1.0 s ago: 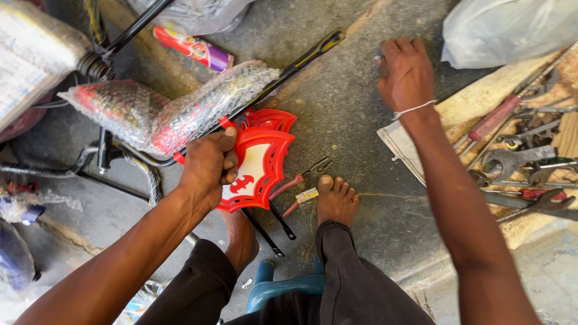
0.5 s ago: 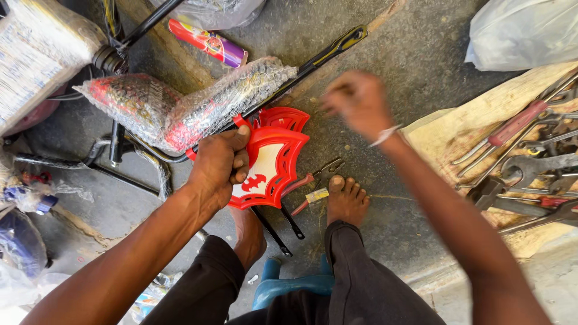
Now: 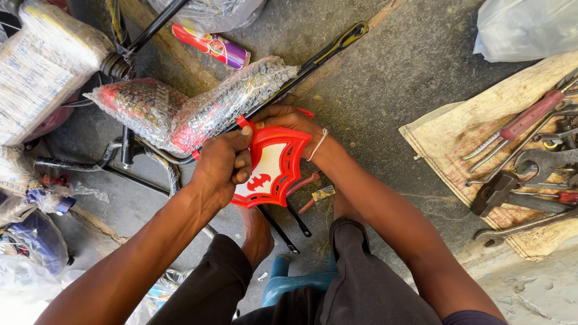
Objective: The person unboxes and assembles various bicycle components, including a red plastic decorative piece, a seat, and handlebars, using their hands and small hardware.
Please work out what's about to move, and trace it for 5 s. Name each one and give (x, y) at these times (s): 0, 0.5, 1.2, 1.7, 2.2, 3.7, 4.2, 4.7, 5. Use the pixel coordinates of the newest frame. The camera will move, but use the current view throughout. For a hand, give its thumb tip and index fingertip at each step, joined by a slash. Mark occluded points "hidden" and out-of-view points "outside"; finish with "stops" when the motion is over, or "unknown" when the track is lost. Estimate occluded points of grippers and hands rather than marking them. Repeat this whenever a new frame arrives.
right hand: (263, 123)/(252, 122) (262, 124)/(253, 119) (258, 125)/(250, 124) (259, 123)/(250, 123) (257, 128)/(246, 126) (284, 102)/(261, 117) (283, 107)/(266, 116) (280, 98)/(261, 112) (277, 98)/(261, 116)

